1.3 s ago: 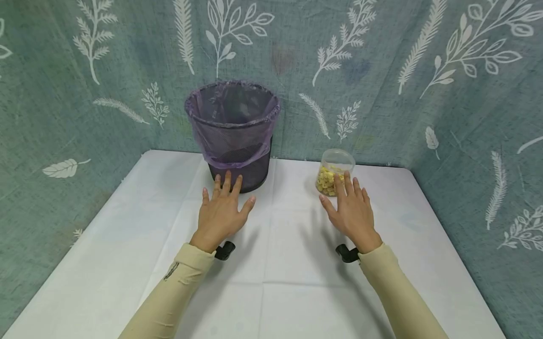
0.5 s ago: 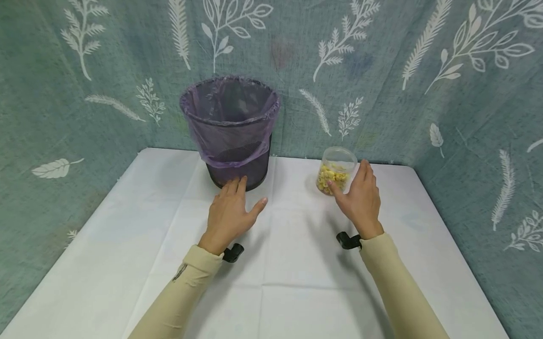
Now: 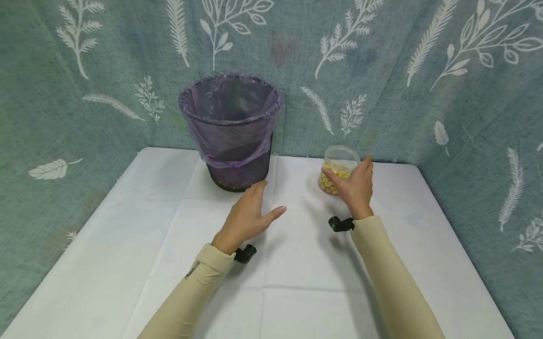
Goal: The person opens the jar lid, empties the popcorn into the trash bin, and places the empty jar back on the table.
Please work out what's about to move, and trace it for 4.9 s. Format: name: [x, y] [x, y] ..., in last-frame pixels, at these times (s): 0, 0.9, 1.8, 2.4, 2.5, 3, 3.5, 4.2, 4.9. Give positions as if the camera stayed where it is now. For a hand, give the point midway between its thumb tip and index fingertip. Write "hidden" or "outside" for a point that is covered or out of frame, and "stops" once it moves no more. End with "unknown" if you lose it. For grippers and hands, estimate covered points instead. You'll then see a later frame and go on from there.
clear plastic jar: [338, 172] [338, 172] [317, 158] [292, 177] [291, 178] [290, 178] [290, 179] [292, 184] [288, 178]
clear plastic jar lid: [342, 154] [342, 154] [325, 140] [297, 161] [296, 163] [296, 164] [297, 165] [297, 167] [293, 160]
yellow popcorn: [333, 178] [333, 180] [312, 165] [290, 182] [289, 182] [286, 183] [286, 185] [288, 191] [284, 184]
right hand: [337, 161] [332, 163] [315, 149] [290, 170] [287, 171] [291, 165] [290, 165] [290, 166] [299, 159]

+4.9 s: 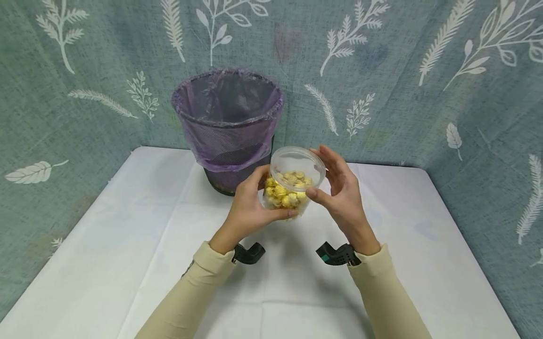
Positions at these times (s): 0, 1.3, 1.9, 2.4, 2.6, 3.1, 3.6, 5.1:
clear plastic jar: [291, 186] [297, 199] [291, 186] [299, 196] [297, 192] [289, 182] [296, 191] [302, 204]
clear plastic jar lid: [298, 169] [304, 178] [301, 169] [305, 175] [303, 172] [299, 165] [302, 171] [308, 183]
yellow popcorn: [287, 191] [295, 204] [287, 191] [296, 203] [294, 199] [284, 187] [292, 200] [299, 212]
left hand: [277, 190] [281, 201] [278, 190] [282, 198] [280, 195] [277, 187] [279, 195] [283, 206]
right hand: [304, 165] [305, 171] [300, 166] [307, 169] [309, 166] [301, 164] [307, 169] [308, 177]

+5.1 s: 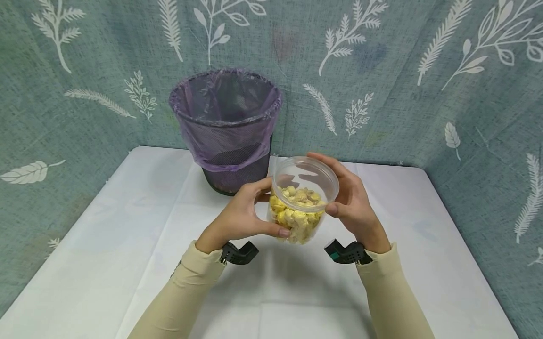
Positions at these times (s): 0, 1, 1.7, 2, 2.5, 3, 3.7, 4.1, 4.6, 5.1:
clear plastic jar: [300, 204] [288, 181] [297, 196] [296, 189] [292, 183] [294, 192] [301, 208] [302, 213] [299, 206] [298, 205]
clear plastic jar lid: [306, 183] [297, 165] [304, 175] [301, 170] [301, 168] [302, 172] [309, 186] [334, 171] [347, 164] [343, 186]
yellow popcorn: [298, 212] [283, 186] [294, 203] [292, 197] [287, 189] [291, 199] [298, 216] [298, 220] [296, 213] [295, 212]
left hand: [281, 206] [277, 188] [280, 199] [279, 193] [280, 190] [279, 195] [282, 209] [282, 212] [279, 206] [277, 205]
right hand: [306, 177] [294, 166] [304, 171] [306, 166] [296, 167] [302, 169] [308, 178] [333, 166] [344, 162] [334, 182]

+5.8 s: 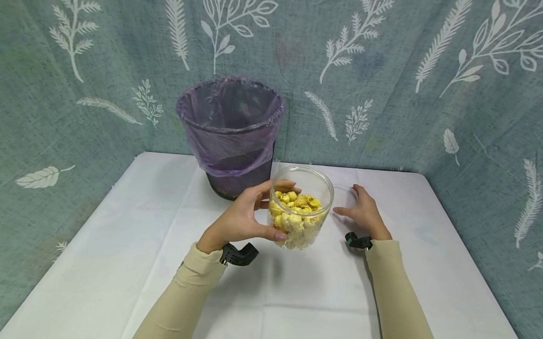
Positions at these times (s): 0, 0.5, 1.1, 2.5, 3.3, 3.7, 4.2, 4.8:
clear plastic jar: [300, 209] [300, 209] [294, 207] [280, 201] [222, 161] [194, 108] [198, 73] [213, 72]
yellow popcorn: [298, 217] [297, 217] [291, 216] [277, 209] [223, 174] [192, 121] [194, 83] [206, 77]
left hand: [280, 209] [280, 211] [275, 207] [260, 202] [205, 163] [174, 114] [180, 69] [196, 69]
right hand: [334, 196] [334, 190] [311, 137] [263, 107] [263, 110] [261, 108] stops

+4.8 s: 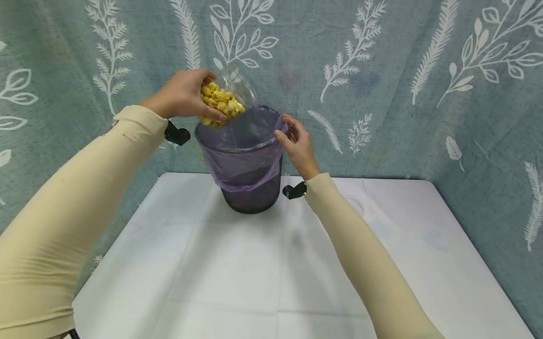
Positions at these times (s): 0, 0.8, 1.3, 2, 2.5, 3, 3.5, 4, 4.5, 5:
clear plastic jar: [227, 99] [234, 98] [234, 100] [236, 102] [236, 104] [237, 106] [237, 107] stops
yellow popcorn: [221, 104] [231, 106] [232, 107] [236, 110] [237, 112] stops
left hand: [212, 98] [220, 100] [222, 101] [225, 104] stops

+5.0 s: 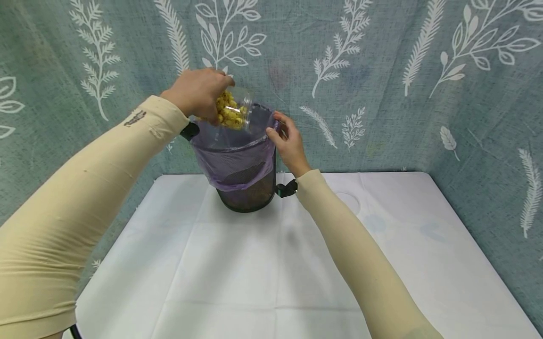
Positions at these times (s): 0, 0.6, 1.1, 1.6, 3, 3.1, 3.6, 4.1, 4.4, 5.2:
clear plastic jar: [230, 106] [232, 107] [232, 107] [235, 109] [238, 109] stops
yellow popcorn: [230, 113] [231, 113] [231, 113] [234, 114] [237, 117] [236, 117] [238, 122] [233, 123] [231, 123] [249, 196]
left hand: [216, 106] [217, 105] [218, 105] [219, 107] [222, 108] [222, 107] [222, 107] [222, 104] [221, 105] [225, 94]

